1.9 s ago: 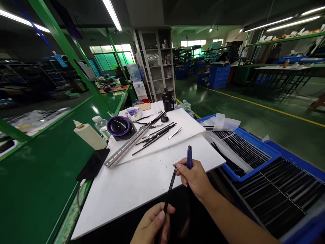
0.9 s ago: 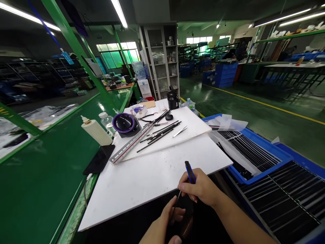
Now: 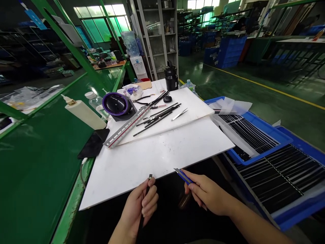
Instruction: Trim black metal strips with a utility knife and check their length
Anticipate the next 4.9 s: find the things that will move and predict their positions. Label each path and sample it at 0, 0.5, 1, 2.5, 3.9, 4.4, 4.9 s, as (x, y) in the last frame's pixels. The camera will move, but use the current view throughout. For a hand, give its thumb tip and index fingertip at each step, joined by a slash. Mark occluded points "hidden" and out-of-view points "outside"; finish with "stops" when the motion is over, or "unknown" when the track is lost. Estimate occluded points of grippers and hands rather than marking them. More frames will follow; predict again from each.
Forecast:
black metal strip: (142, 217) (147, 221) (152, 217) (153, 213) stops
blue utility knife: (188, 180) (178, 180) (174, 179) (172, 178) (174, 178) stops
left hand: (149, 178)/(149, 187) (157, 178)/(162, 185) (160, 177)/(161, 187) (162, 175)/(160, 189) stops
right hand: (189, 185)/(177, 176) (181, 186)/(170, 170) (179, 185)/(164, 173) (177, 183)/(163, 173) stops

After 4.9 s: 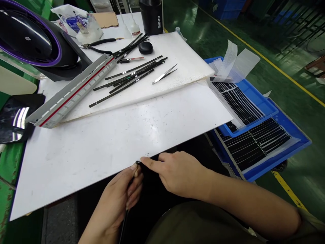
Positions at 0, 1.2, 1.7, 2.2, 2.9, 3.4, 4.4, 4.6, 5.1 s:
black metal strip: (126, 214) (126, 214) (126, 214) (126, 214) (113, 233) (117, 223) (121, 224) stops
blue utility knife: (157, 163) (159, 163) (157, 163) (158, 165) (170, 165) (152, 166) stops
left hand: (140, 163)/(137, 179) (139, 162)/(138, 178) (139, 162)/(137, 179) (138, 162)/(136, 179) (131, 168)/(130, 183) (132, 166)/(131, 181) stops
right hand: (160, 170)/(142, 159) (162, 172)/(143, 160) (161, 171)/(143, 159) (162, 175)/(143, 160) (175, 171)/(158, 157) (157, 172)/(138, 160) (156, 172)/(141, 162) stops

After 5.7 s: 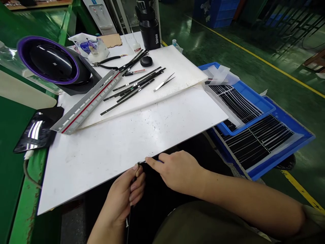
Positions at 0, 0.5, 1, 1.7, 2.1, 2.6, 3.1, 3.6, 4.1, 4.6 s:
black metal strip: (129, 213) (130, 211) (129, 213) (130, 214) (127, 206) (136, 203) (132, 212) (133, 211) stops
left hand: (139, 163)/(138, 178) (139, 163)/(138, 177) (140, 163)/(139, 177) (140, 162)/(139, 176) (129, 172)/(124, 185) (142, 165)/(146, 175) (142, 162)/(143, 175) stops
right hand: (162, 168)/(147, 158) (162, 169)/(147, 158) (164, 172)/(147, 160) (163, 171)/(148, 159) (167, 168)/(152, 154) (170, 164)/(155, 151) (164, 167)/(149, 157) (165, 165)/(149, 156) (164, 166)/(150, 157) (163, 167)/(149, 158)

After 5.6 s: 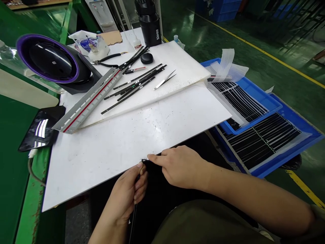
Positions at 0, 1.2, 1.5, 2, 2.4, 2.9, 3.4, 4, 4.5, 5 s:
black metal strip: (135, 210) (135, 209) (136, 212) (137, 211) (137, 211) (135, 213) (127, 213) (129, 212) (132, 205) (130, 211)
blue utility knife: (160, 159) (162, 163) (165, 162) (158, 169) (158, 169) (165, 160) (160, 160) (159, 160) (162, 156) (159, 160)
left hand: (144, 161)/(142, 175) (145, 161)/(142, 175) (145, 161)/(142, 176) (144, 161)/(143, 175) (144, 161)/(143, 175) (140, 165)/(149, 171) (143, 164)/(144, 176) (142, 163)/(142, 177) (139, 166)/(140, 178) (141, 163)/(140, 178)
right hand: (164, 166)/(149, 157) (166, 171)/(150, 157) (170, 169)/(153, 154) (162, 178)/(148, 159) (161, 179)/(148, 159) (169, 167)/(153, 153) (164, 168)/(147, 156) (162, 169)/(147, 159) (167, 163)/(152, 150) (162, 169)/(145, 160)

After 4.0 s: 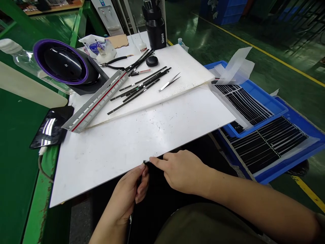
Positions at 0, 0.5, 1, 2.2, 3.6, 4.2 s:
black metal strip: (133, 211) (136, 204) (133, 211) (135, 209) (135, 212) (135, 212)
right hand: (166, 170)/(150, 159) (170, 164)/(156, 151) (165, 170)/(149, 160) (164, 169)/(148, 160) (164, 173)/(149, 160) (165, 173)/(150, 160)

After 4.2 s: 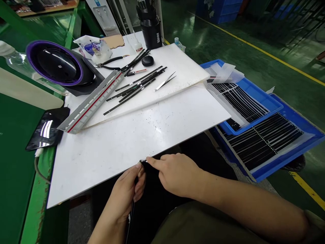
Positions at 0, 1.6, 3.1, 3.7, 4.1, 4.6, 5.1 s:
black metal strip: (132, 210) hidden (124, 214) (124, 214) (124, 216) (131, 204) (130, 208)
blue utility knife: (159, 161) (197, 158) (152, 165) stops
right hand: (161, 171)/(146, 159) (197, 162)/(195, 148) (156, 170)/(144, 159) (157, 170)/(144, 159) (160, 168)/(148, 155) stops

